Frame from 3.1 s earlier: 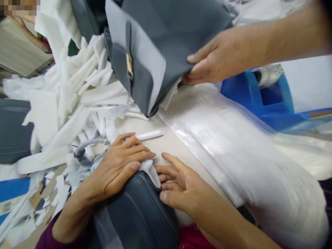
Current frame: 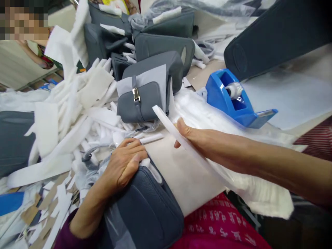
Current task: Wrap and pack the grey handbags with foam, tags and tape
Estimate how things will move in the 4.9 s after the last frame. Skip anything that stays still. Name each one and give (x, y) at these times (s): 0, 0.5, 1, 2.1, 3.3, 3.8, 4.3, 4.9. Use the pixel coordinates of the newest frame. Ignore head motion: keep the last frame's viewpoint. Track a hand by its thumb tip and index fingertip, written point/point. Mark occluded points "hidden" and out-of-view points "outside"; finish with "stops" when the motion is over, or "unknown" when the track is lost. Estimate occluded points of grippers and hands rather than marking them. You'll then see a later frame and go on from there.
grey handbag with taped band: (132, 192) (141, 206) (132, 222) (125, 232) (150, 234) (49, 239) outside outside
white foam sheet: (141, 160) (196, 205) (180, 188) (148, 170) hidden hidden hidden hidden

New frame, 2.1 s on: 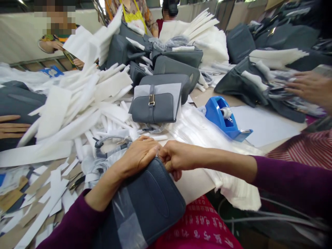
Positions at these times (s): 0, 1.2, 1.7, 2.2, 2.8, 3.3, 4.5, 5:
grey handbag with taped band: (139, 204) (156, 212) (100, 186) outside outside (102, 244) (109, 229) (116, 195)
left hand: (159, 147)/(159, 155) (184, 147)/(174, 154) unknown
right hand: (168, 172)/(166, 170) (198, 190)/(188, 164) outside (84, 206)/(58, 224) outside/(77, 243) outside/(83, 238) outside/(92, 231) outside/(103, 215)

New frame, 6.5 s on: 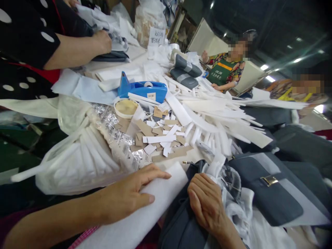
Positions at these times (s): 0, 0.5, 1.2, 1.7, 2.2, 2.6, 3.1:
grey handbag with taped band: (192, 218) (202, 236) (202, 245) (207, 245) (201, 236) (200, 236) outside
white foam sheet: (140, 211) (162, 219) (171, 204) (179, 196) (185, 187) (186, 176) hidden
left hand: (153, 199)/(173, 179) (183, 197)/(194, 179) (163, 220)/(172, 227) (177, 206)/(173, 207) (182, 207)/(176, 214) (184, 184)/(188, 180) (190, 206)/(187, 181)
right hand: (192, 192)/(194, 206) (195, 196)/(198, 210) (187, 192)/(190, 203) (196, 195)/(193, 199) (192, 196)/(190, 200) (194, 194)/(194, 203) (193, 191)/(192, 194)

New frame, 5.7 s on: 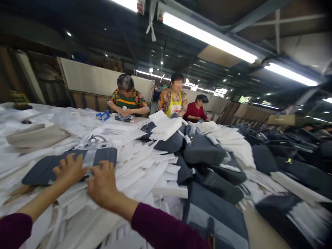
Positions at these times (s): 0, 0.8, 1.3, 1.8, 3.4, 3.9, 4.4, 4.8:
grey handbag with taped band: (83, 163) (90, 165) stops
grey handbag with gold clasp: (214, 221) (214, 221) (211, 234) (213, 238) outside outside outside outside
left hand: (88, 162)/(81, 159) outside (204, 223)/(193, 219) (204, 217)/(193, 215) outside outside outside/(185, 245) outside
right hand: (85, 185)/(90, 173) outside outside/(264, 248) outside outside unknown

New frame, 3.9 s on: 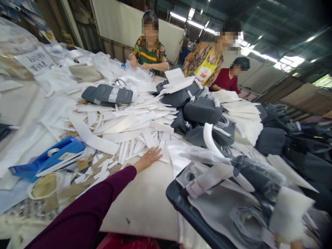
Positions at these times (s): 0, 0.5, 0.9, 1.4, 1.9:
grey handbag with gold clasp: (179, 197) (148, 215) (152, 201) (153, 199) (154, 198)
thin white foam tube: (160, 159) (159, 152) stops
left hand: (155, 158)/(162, 157) (152, 150)/(161, 150) (148, 149)/(158, 148) (136, 154)/(144, 151) (150, 135)/(148, 135)

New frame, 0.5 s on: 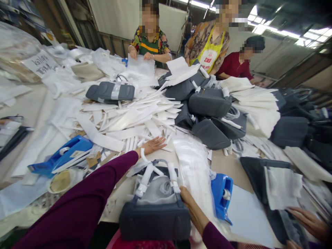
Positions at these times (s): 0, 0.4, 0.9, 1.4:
grey handbag with gold clasp: (156, 207) (157, 194) (159, 192) (160, 191)
left hand: (157, 145)/(166, 145) (153, 144)/(163, 143) (140, 150)/(148, 147) (152, 130)/(151, 130)
right hand: (173, 184)/(171, 190) (171, 175)/(171, 178) (174, 177)/(175, 183) (173, 178)/(173, 181)

